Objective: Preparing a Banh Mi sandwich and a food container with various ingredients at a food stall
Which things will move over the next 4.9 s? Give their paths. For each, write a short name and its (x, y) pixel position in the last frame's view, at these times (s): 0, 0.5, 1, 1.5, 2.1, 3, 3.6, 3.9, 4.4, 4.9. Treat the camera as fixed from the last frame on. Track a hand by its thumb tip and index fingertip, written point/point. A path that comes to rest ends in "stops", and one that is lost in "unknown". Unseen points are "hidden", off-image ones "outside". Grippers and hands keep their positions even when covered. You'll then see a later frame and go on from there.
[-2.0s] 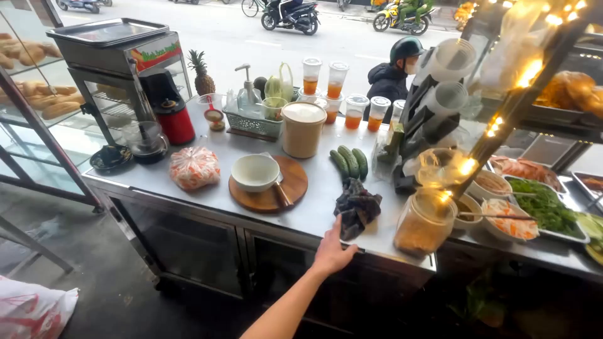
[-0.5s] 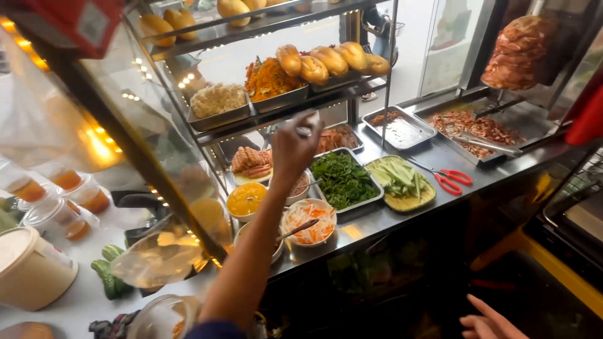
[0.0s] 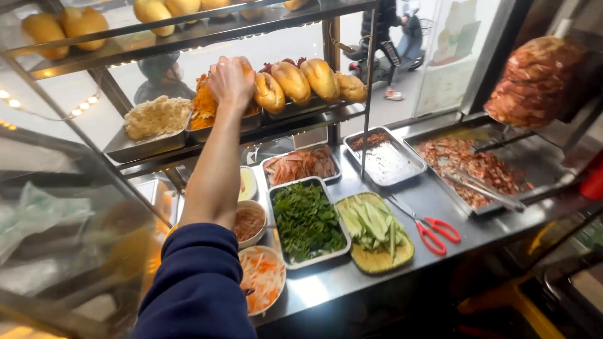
split baguette roll: (240, 83) (251, 76) (459, 195) (468, 195) (397, 202) (317, 252) (315, 227) (327, 226) (332, 227) (330, 222)
metal tongs: (481, 189) (481, 189) (481, 189) (481, 189) (480, 199) (355, 222) (357, 241) (358, 223) (356, 231) (383, 217)
bunch of green herbs: hidden hidden hidden hidden hidden (328, 217) (317, 228) (328, 230) stops
left hand: (251, 71)/(244, 67) (232, 84)/(234, 70) (458, 213)/(452, 202) (439, 214)/(452, 207) (404, 234)/(369, 212) (346, 272)/(297, 262) (346, 238)/(292, 234) (360, 245)/(305, 235) (365, 241)/(305, 236) (359, 240)/(302, 234)

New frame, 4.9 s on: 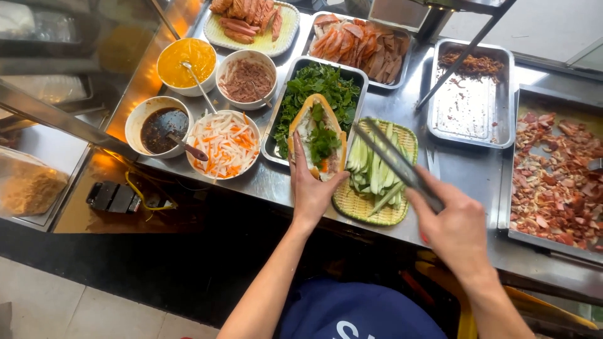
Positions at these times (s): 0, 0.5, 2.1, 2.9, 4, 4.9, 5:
split baguette roll: (318, 137) (330, 148) (368, 148) (437, 158) (529, 189) (537, 174) (544, 172)
metal tongs: (399, 166) (420, 189) (431, 192) (486, 199) (586, 246) (595, 224) outside
bunch of green herbs: (322, 141) (333, 150) (369, 149) (436, 163) (526, 192) (537, 175) (544, 174)
left hand: (349, 174)/(291, 127) (356, 183)/(310, 140) (381, 183)/(348, 129) (449, 203)/(417, 138) (546, 229)/(499, 167) (539, 210)/(519, 151) (547, 210)/(527, 150)
right hand: (403, 194)/(413, 167) (424, 207)/(433, 190) (436, 217)/(447, 192) (499, 242)/(515, 214) (591, 270)/(590, 249) (587, 251)/outside (602, 248)/outside

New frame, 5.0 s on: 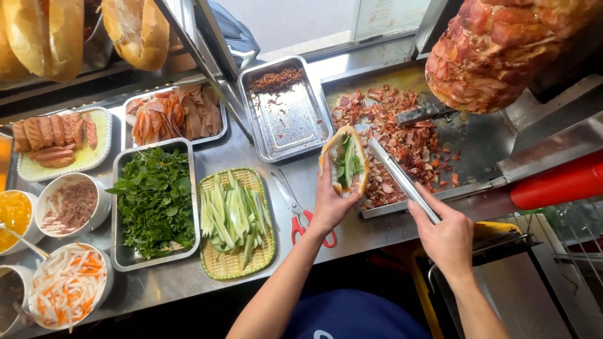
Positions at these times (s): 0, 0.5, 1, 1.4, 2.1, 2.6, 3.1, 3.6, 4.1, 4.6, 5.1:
split baguette roll: (345, 163) (351, 147) (352, 156) (348, 152) (330, 159) (336, 160) (340, 152) (345, 152) (338, 165) (351, 158) (320, 173)
metal tongs: (403, 181) (380, 189) (386, 163) (388, 165) (399, 165) (415, 162) (393, 191) (389, 193) (425, 159) (410, 167) (407, 152)
bunch of green herbs: (346, 165) (356, 143) (356, 168) (352, 163) (332, 166) (337, 166) (341, 159) (346, 159) (339, 170) (352, 163) (322, 178)
left hand: (362, 195)/(326, 150) (373, 183)/(326, 137) (374, 194)/(325, 145) (373, 193)/(317, 142) (356, 194)/(304, 149) (355, 192)/(313, 148) (367, 187)/(316, 141) (370, 190)/(317, 145) (360, 196)/(312, 155) (372, 196)/(320, 154) (355, 205)/(286, 169)
right hand: (411, 206)/(417, 186) (394, 220)/(401, 191) (396, 193)/(405, 168) (398, 191)/(403, 171) (409, 186)/(412, 169) (424, 180)/(429, 164) (407, 222)/(412, 189) (403, 217)/(407, 187) (432, 172)/(434, 154) (422, 190)/(426, 162) (418, 182)/(423, 150)

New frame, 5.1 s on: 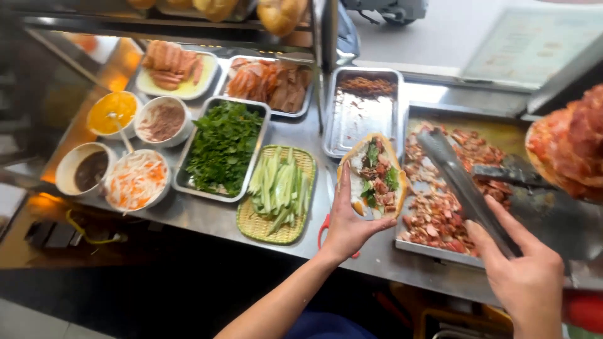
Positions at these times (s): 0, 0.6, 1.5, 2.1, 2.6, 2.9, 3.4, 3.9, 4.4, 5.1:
split baguette roll: (374, 177) (113, 144) (31, 99) (34, 90) (62, 85) (82, 95) (117, 116) (180, 143) (334, 199) (370, 201)
metal tongs: (469, 193) (116, 39) outside outside (38, 9) (110, 112) (136, 121) (201, 152) (435, 234) (455, 232)
bunch of green herbs: (374, 182) (115, 148) (32, 102) (35, 94) (63, 90) (84, 103) (117, 122) (178, 150) (335, 204) (372, 206)
left hand: (394, 220)/(344, 161) (134, 175)/(89, 131) (44, 125)/(14, 97) (50, 117)/(15, 85) (80, 108)/(45, 82) (105, 123)/(63, 94) (129, 152)/(102, 108) (184, 185)/(166, 128) (339, 245)/(310, 178) (389, 242)/(346, 181)
right hand: (468, 225)/(487, 198) (130, 68)/(141, 37) outside outside (38, 24)/(59, 6) (113, 131)/(120, 102) (131, 143)/(147, 121) (196, 178)/(217, 153) (430, 253)/(448, 241) (455, 249)/(466, 235)

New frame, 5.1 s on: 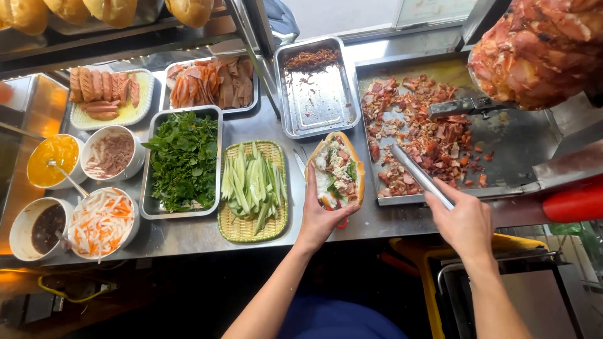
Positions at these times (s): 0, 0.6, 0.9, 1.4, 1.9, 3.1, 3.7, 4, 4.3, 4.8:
split baguette roll: (336, 173) (338, 174) (343, 170) (329, 162) (155, 204) outside outside outside outside outside
metal tongs: (423, 178) (415, 150) (410, 152) (359, 194) (199, 198) outside outside outside outside (55, 232)
bunch of green herbs: (340, 178) (342, 179) (347, 174) (332, 168) (158, 211) (3, 261) (5, 252) (4, 251) outside outside
left hand: (364, 207)/(310, 161) (366, 209)/(313, 163) (370, 205)/(316, 158) (349, 198)/(300, 153) (170, 233)/(136, 199) (38, 268)/outside (41, 262)/outside (36, 261)/outside (22, 267)/outside (25, 276)/outside
right hand: (427, 194)/(434, 178) (420, 166)/(420, 150) (415, 167)/(415, 151) (387, 218)/(387, 183) (251, 207)/(254, 178) (55, 248)/(58, 222) (36, 248)/(41, 218) (45, 255)/(48, 225) (70, 243)/(76, 211) (109, 225)/(115, 206)

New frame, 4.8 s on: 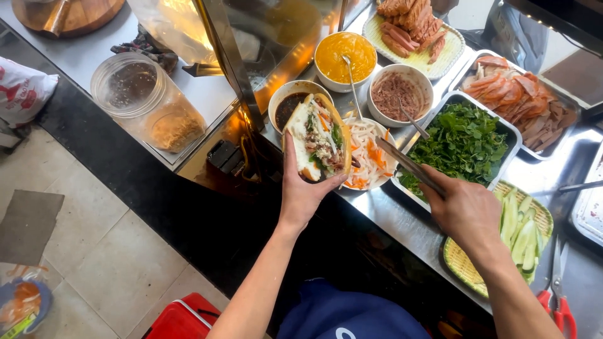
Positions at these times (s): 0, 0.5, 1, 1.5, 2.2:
split baguette roll: (318, 138) (345, 134) (328, 138) (262, 149) (250, 152)
metal tongs: (413, 168) (407, 173) (433, 175) (441, 205) (418, 183)
dark wooden sauce spoon: (318, 136) (318, 136) (318, 136) (318, 136) (332, 104)
bunch of green herbs: (322, 146) (349, 139) (333, 145) (267, 154) (254, 156)
left hand: (344, 175)/(286, 130) (368, 176)/(312, 121) (357, 180)/(295, 126) (256, 172)/(232, 147) (219, 174)/(225, 149)
right hand: (420, 186)/(424, 167) (430, 202)/(428, 173) (445, 213)/(457, 181) (410, 209)/(428, 184) (351, 112)/(353, 102)

